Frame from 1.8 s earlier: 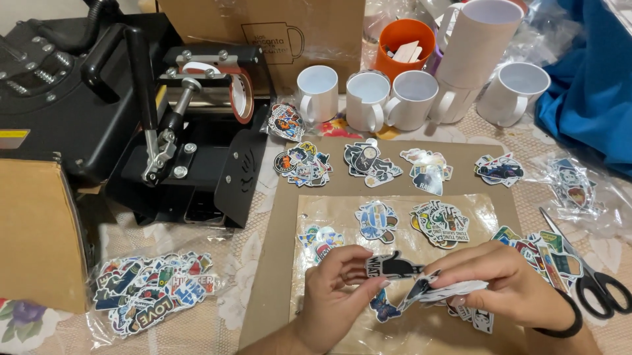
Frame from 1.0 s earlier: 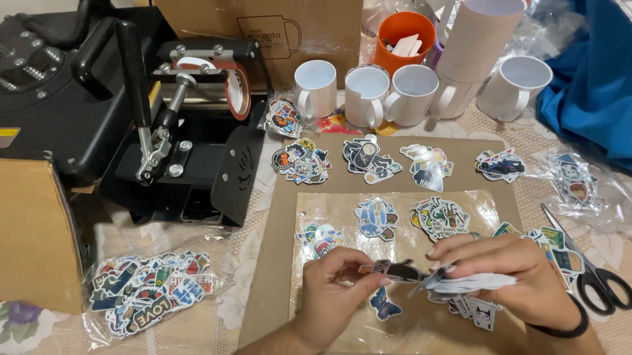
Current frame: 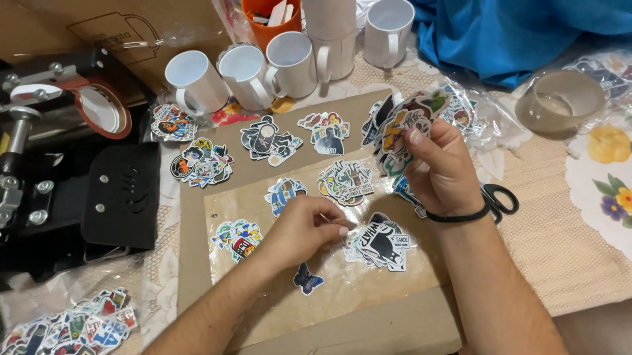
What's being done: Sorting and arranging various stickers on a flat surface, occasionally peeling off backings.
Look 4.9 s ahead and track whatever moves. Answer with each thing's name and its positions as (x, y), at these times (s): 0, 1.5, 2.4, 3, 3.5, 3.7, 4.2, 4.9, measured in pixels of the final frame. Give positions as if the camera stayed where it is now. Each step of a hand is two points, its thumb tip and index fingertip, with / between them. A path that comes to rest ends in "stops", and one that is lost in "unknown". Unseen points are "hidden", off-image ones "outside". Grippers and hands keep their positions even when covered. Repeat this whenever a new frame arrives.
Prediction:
handful of assorted stickers: (407, 133) (282, 220) (264, 241) (271, 248) (275, 247) (270, 244) (257, 241) (182, 223)
yellow and purple sticker: hidden hidden (250, 234) (279, 231) (295, 230) (293, 230) (268, 232) (190, 157)
green and white character sticker: hidden (294, 244) (288, 250) (289, 267) hidden hidden hidden hidden
left hand: (347, 235)/(348, 226) (273, 219)/(283, 214) (273, 239)/(271, 216) (287, 243)/(289, 223) (294, 253)/(291, 227) (289, 246)/(287, 222) (280, 249)/(273, 221) (200, 226)/(193, 207)
right hand: (415, 136)/(408, 127) (290, 289)/(272, 192) (276, 292)/(259, 220) (298, 238)/(297, 212) (311, 218)/(309, 212) (307, 217)/(307, 208) (288, 254)/(277, 219) (204, 164)/(208, 157)

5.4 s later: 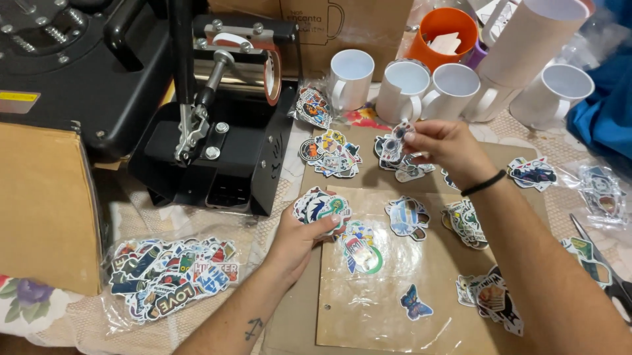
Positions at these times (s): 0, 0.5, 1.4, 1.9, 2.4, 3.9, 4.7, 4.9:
green and white character sticker: (336, 212) (343, 214) (349, 203) (356, 210) (358, 218) (364, 253) stops
round anime face sticker: hidden hidden (321, 201) (328, 208) (330, 213) (356, 203) (364, 217) (369, 182)
left hand: (340, 220)/(331, 199) (340, 222)/(336, 201) (341, 216)/(334, 197) (352, 225)/(346, 202) (350, 234)/(345, 212) (350, 223)/(344, 201) (356, 230)/(349, 206) (348, 220)/(341, 200)
right hand: (405, 138)/(405, 130) (355, 196)/(358, 180) (364, 217)/(363, 202) (375, 207)/(369, 193) (355, 149)/(354, 138) (366, 204)/(365, 194) (370, 220)/(361, 201) (379, 189)/(376, 169)

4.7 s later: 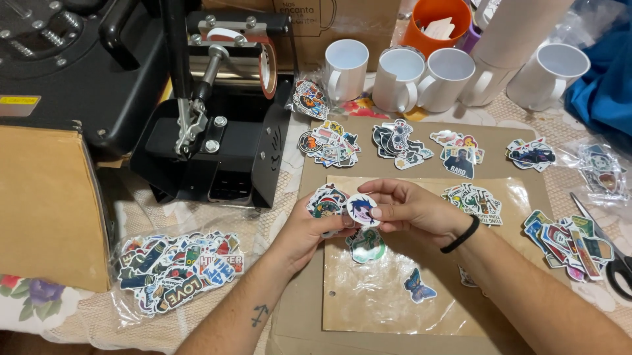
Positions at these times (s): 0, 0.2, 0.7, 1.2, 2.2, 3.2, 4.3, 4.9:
round anime face sticker: (363, 209) (368, 173) (334, 150) (336, 148) (336, 148) (336, 148) hidden hidden
pink and white sticker: hidden (347, 201) (342, 193) (342, 194) (348, 192) (350, 189) (337, 148) (338, 149)
round dark green character sticker: (327, 203) (318, 199) (312, 199) (316, 199) (316, 199) (317, 202) (316, 202) (322, 205)
left hand: (355, 222)/(349, 199) (347, 213)/(340, 193) (341, 205)/(329, 191) (342, 204)/(331, 190) (342, 209)/(334, 193) (347, 209)/(334, 191) (329, 190)/(332, 189) (302, 181)/(328, 185)
right hand: (370, 212)/(361, 194) (378, 180)/(374, 161) (344, 151)/(346, 144) (341, 215)/(345, 193) (368, 198)/(365, 192) (359, 185)/(351, 186) (345, 135)/(345, 130) (329, 219)/(324, 196)

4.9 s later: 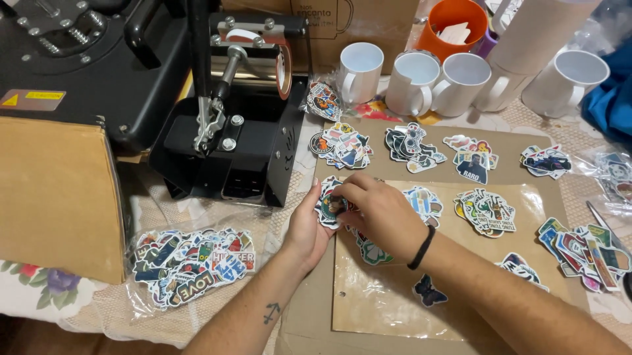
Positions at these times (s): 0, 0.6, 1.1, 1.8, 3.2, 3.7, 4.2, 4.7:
handful of assorted stickers: (331, 202) (330, 203) (326, 200) (330, 198) (340, 202) (321, 194) stops
round dark green character sticker: (334, 204) (335, 205) (342, 196) (441, 154) (353, 154) stops
red lips and tongue sticker: hidden hidden (324, 193) (329, 197) (363, 184) (521, 175) (383, 345) (569, 231)
dark blue figure sticker: hidden hidden hidden hidden (340, 194) (318, 183) stops
left hand: (314, 180)/(339, 185) (314, 179)/(341, 186) (311, 178)/(337, 179) (329, 206)/(340, 181) (342, 217)/(348, 179) (327, 195)/(327, 166) (329, 200)/(333, 173) (326, 201)/(329, 175)
right hand: (340, 218)/(336, 195) (344, 213)/(341, 203) (349, 203)/(345, 196) (451, 159)/(453, 146) (383, 191)/(370, 180) (538, 183)/(543, 182) outside/(393, 349) (590, 246)/(590, 249)

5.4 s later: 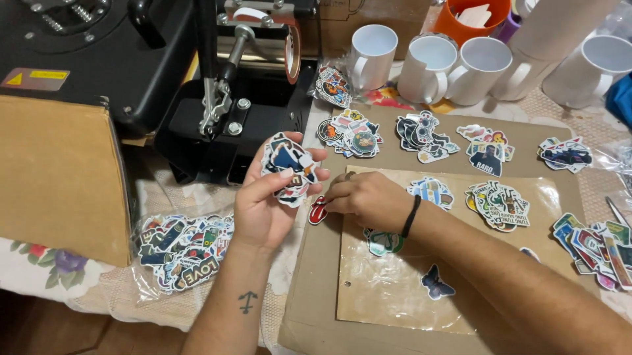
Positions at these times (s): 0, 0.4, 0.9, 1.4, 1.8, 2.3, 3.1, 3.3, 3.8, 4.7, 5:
handful of assorted stickers: (288, 170) (347, 195) (352, 201) (340, 190) (337, 187) (336, 188) (341, 191) (340, 192) (385, 231) (438, 256) (433, 253)
dark blue figure sticker: (284, 158) (356, 184) (368, 195) (361, 133) hidden hidden hidden hidden hidden hidden hidden
LOVE lettering sticker: hidden hidden hidden (351, 184) (353, 185) (393, 174) (483, 138) stops
orange and black sticker: hidden hidden hidden hidden hidden (346, 184) (359, 196) (363, 200) (529, 280) hidden hidden
dark gray illustrated sticker: hidden hidden hidden hidden hidden hidden (338, 183) (338, 185) (392, 223) (453, 249) (463, 248)
left hand: (290, 175)/(297, 137) (355, 198)/(352, 173) (369, 213)/(368, 185) (357, 199)/(349, 174) (353, 197)/(346, 172) (355, 193)/(348, 171) (354, 198)/(349, 172) (357, 199)/(352, 175) (387, 236)/(394, 210) (453, 262)/(443, 237) (451, 260)/(440, 231)
right hand: (334, 202)/(331, 210) (388, 212)/(376, 202) (396, 208)/(387, 200) (365, 140)/(362, 133) (354, 182)/(355, 172) (397, 165)/(396, 157) (384, 177)/(389, 172) (368, 198)/(369, 196) (541, 277)/(537, 259) (467, 262)/(472, 242) (477, 255)/(477, 244)

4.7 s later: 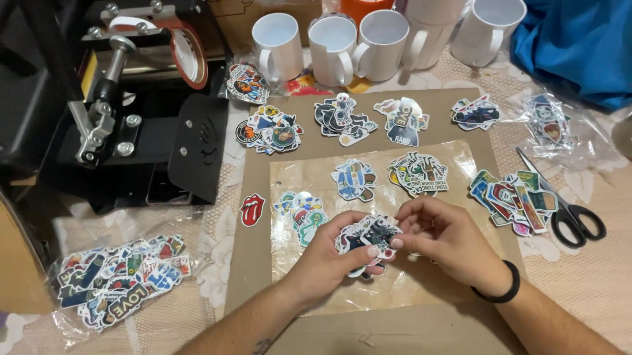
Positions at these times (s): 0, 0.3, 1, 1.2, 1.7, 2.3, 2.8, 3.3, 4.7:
handful of assorted stickers: (365, 244) (360, 242) (346, 228) (364, 242) (361, 237) (359, 238) (350, 238) (354, 239) (346, 230)
dark gray illustrated sticker: (379, 234) (389, 231) (445, 242) stops
round sticker with white backing: hidden hidden (348, 226) (365, 240) (372, 229) (394, 225) (376, 237) (374, 240) (368, 232)
left hand: (377, 248)/(371, 223) (374, 246)/(367, 218) (349, 228)/(343, 197) (368, 252)/(366, 216) (358, 262)/(371, 214) (347, 234)/(366, 219) (373, 248)/(365, 216) (375, 254)/(369, 226) (367, 243)/(359, 213)
right hand: (393, 245)/(396, 223) (403, 235)/(402, 224) (427, 221)/(439, 210) (397, 241)/(400, 221) (378, 243)/(372, 220) (412, 222)/(398, 216) (407, 255)/(393, 245) (414, 247)/(399, 235) (480, 108)/(485, 117)

